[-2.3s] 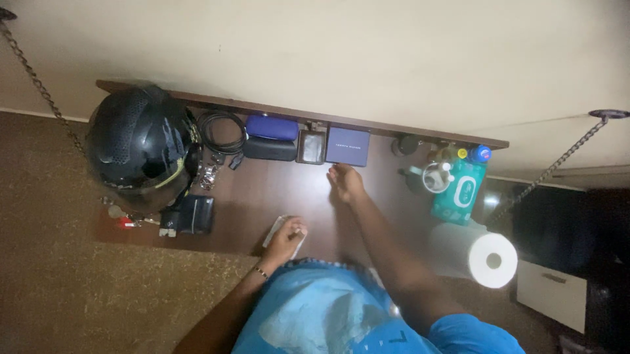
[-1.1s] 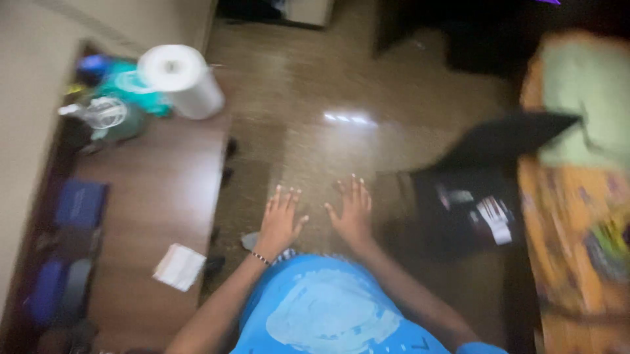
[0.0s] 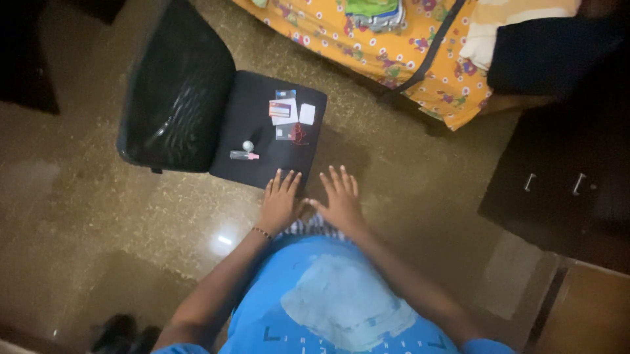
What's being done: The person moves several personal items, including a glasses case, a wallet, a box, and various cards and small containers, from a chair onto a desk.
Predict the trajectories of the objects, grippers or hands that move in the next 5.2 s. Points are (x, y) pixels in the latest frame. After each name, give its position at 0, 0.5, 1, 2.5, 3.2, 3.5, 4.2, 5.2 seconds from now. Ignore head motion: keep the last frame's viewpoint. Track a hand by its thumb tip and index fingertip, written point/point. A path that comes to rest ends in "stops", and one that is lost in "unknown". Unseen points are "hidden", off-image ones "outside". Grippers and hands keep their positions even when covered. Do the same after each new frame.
small clear bottle with white cap: (248, 146) (248, 146) (248, 146) (248, 146) hidden hidden (314, 188) outside
left hand: (306, 201)/(298, 173) (313, 158)/(294, 138) (328, 142)/(304, 128) (324, 163)/(299, 152) (335, 203)/(308, 202) (339, 206)/(313, 204) (338, 212)/(312, 213) outside
right hand: (311, 203)/(323, 174) (328, 146)/(330, 115) (344, 132)/(341, 104) (352, 124)/(350, 97) (308, 163)/(297, 156) (304, 162)/(302, 162) (317, 182)/(309, 179) outside

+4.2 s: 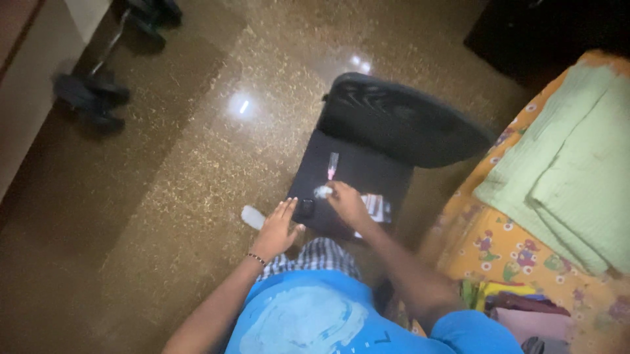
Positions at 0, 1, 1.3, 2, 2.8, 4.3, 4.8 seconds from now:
small clear bottle with white cap: (323, 192) outside outside outside outside outside outside
left hand: (303, 226)/(294, 198) (109, 222)/(103, 205) (18, 181)/(40, 165) outside outside outside outside
right hand: (328, 194)/(329, 184) (89, 190)/(89, 180) outside/(18, 147) outside outside outside outside

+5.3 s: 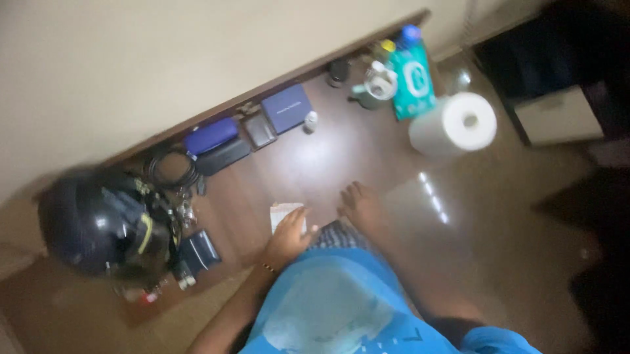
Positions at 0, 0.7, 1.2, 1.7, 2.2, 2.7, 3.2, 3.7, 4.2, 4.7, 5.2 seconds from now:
small spray bottle with pink cap: hidden outside outside outside outside outside outside outside (329, 328) (276, 241) (284, 138)
left hand: (316, 228)/(307, 208) (365, 341)/(390, 319) outside outside outside outside outside outside (332, 339)/(330, 316) (279, 252)/(271, 233) (266, 227)/(259, 218)
right hand: (342, 208)/(344, 193) outside outside outside outside outside outside outside (338, 340)/(341, 325) (276, 243)/(275, 231) (282, 140)/(282, 131)

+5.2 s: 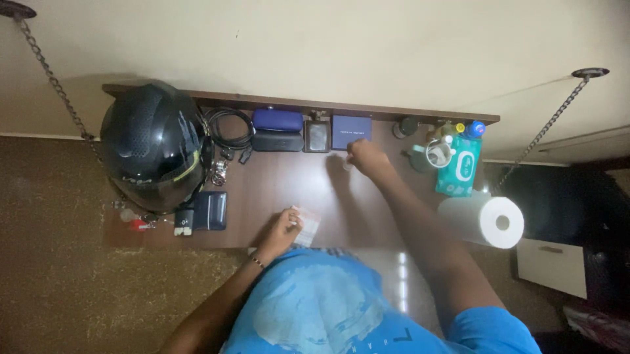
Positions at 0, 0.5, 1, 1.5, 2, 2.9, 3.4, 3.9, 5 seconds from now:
small spray bottle with pink cap: (349, 160) (347, 153) (344, 152) (307, 184) stops
left hand: (303, 223)/(299, 213) (297, 220)/(295, 210) (299, 223)/(298, 213) (293, 236)/(294, 225) (277, 290)/(289, 275) outside outside outside outside
right hand: (348, 161)/(351, 155) (351, 152)/(354, 148) (349, 151)/(357, 146) (357, 168)/(363, 154) (307, 313)/(320, 304) outside outside outside outside

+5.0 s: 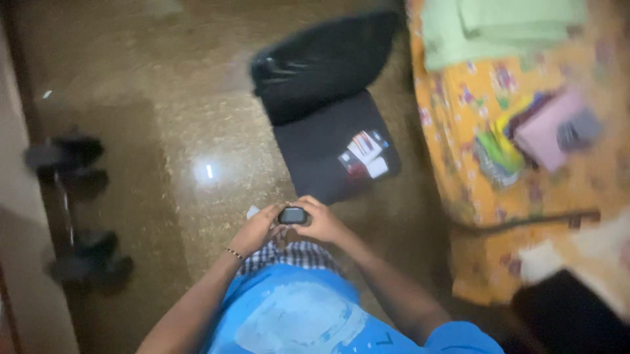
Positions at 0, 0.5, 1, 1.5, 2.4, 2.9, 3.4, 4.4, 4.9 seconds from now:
small black earbud case: (292, 215) (162, 297) outside outside outside outside outside hidden hidden
left hand: (285, 228)/(286, 204) (157, 325)/(132, 310) outside outside outside outside outside (240, 275)/(235, 247) (303, 238)/(305, 212)
right hand: (295, 228)/(292, 204) (162, 316)/(139, 302) outside outside outside outside outside (270, 272)/(290, 252) (329, 233)/(349, 219)

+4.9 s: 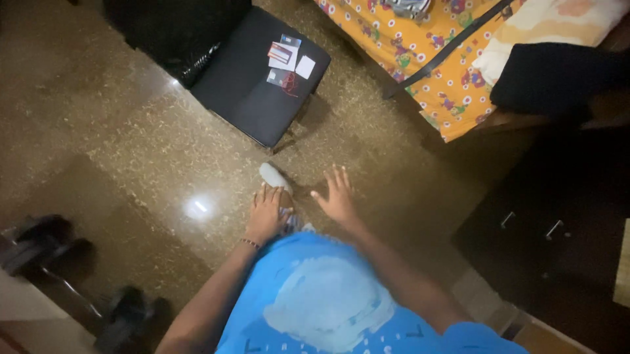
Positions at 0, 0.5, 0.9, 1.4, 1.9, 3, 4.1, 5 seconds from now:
bunch of bank cards and papers: (282, 58) (282, 58) (282, 58) (312, 73) (310, 69) (290, 131) (214, 300) outside
left hand: (290, 212)/(280, 187) (289, 142)/(282, 117) (300, 109)/(287, 91) (306, 87)/(293, 75) (305, 93)/(291, 83) (277, 138)/(270, 131) (205, 335)/(200, 320) outside
right hand: (313, 195)/(327, 171) (310, 140)/(322, 121) (315, 75)/(327, 68) (311, 71)/(334, 66) (308, 68)/(331, 56) (283, 120)/(277, 108) (218, 287)/(217, 273) outside

